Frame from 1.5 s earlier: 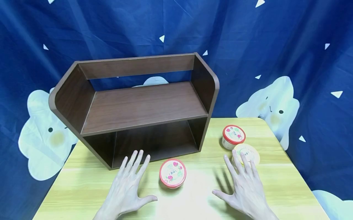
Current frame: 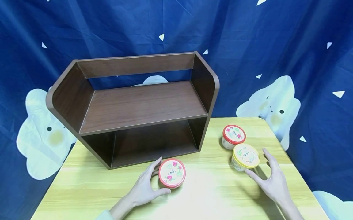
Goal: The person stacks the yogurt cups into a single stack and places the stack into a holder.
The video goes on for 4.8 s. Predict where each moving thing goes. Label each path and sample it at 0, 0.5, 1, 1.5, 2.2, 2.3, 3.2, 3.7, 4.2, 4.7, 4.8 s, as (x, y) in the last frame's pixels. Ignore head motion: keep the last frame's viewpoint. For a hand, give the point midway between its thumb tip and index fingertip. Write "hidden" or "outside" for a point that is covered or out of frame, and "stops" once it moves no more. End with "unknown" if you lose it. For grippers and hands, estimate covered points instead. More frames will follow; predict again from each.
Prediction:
yogurt cup with yellow lid: (244, 158) (244, 158) (245, 158) (245, 157) (245, 157) (245, 157) (243, 157) (237, 157) (228, 157) (219, 157) (216, 157)
right hand: (255, 160) (255, 160) (252, 160) (251, 159) (251, 159) (251, 159) (249, 160) (243, 159) (233, 160) (223, 159) (221, 159)

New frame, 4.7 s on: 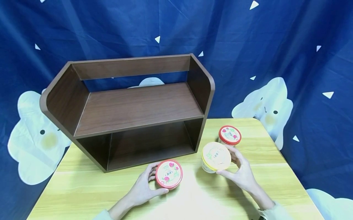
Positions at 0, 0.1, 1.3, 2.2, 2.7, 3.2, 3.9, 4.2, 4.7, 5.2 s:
yogurt cup with red lid: (169, 175) (169, 175) (169, 175) (168, 177) (168, 180) (168, 182) stops
yogurt cup with yellow lid: (216, 157) (213, 157) (195, 158) (182, 162) (177, 164) (173, 166) (170, 167) stops
right hand: (220, 159) (218, 159) (199, 160) (186, 162) (181, 164) (177, 166) (175, 166) (174, 166) (175, 164) (184, 165)

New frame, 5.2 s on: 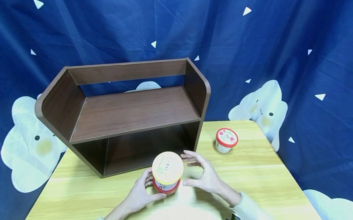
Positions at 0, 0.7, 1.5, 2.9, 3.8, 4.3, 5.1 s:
right hand: (182, 168) (205, 160) (229, 149) (235, 142) (232, 140) stops

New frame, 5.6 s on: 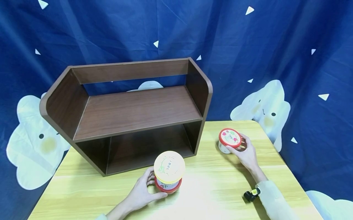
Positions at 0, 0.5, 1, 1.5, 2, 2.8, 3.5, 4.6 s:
yogurt cup with red lid: (229, 141) (232, 142) (233, 143) (232, 144) (229, 144) (224, 145) (215, 145) (197, 148)
right hand: (234, 141) (236, 143) (237, 144) (237, 144) (233, 145) (229, 146) (221, 146) (203, 148)

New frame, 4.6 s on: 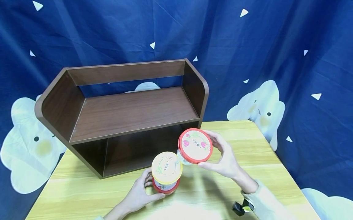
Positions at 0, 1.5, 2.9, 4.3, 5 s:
yogurt cup with red lid: (194, 148) (175, 155) (167, 157) stops
right hand: (200, 148) (179, 152) (172, 154) (197, 138) (203, 129)

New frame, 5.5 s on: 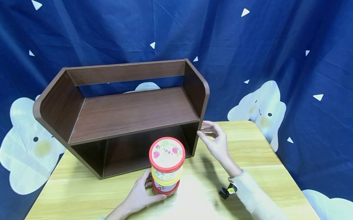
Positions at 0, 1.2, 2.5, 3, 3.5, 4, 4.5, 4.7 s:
yogurt cup with red lid: (165, 188) (164, 187) (158, 166) (155, 154) (153, 142) (149, 125) (147, 118) (146, 115)
yogurt cup with yellow lid: (166, 180) (163, 175) (158, 149) (153, 133) (151, 116) (146, 99) (145, 92) (144, 89)
yogurt cup with red lid: (167, 158) (163, 150) (154, 115) (149, 92) (146, 70) (139, 51) (139, 49) (138, 47)
left hand: (161, 182) (158, 182) (151, 159) (147, 144) (144, 130) (139, 114) (138, 107) (137, 104)

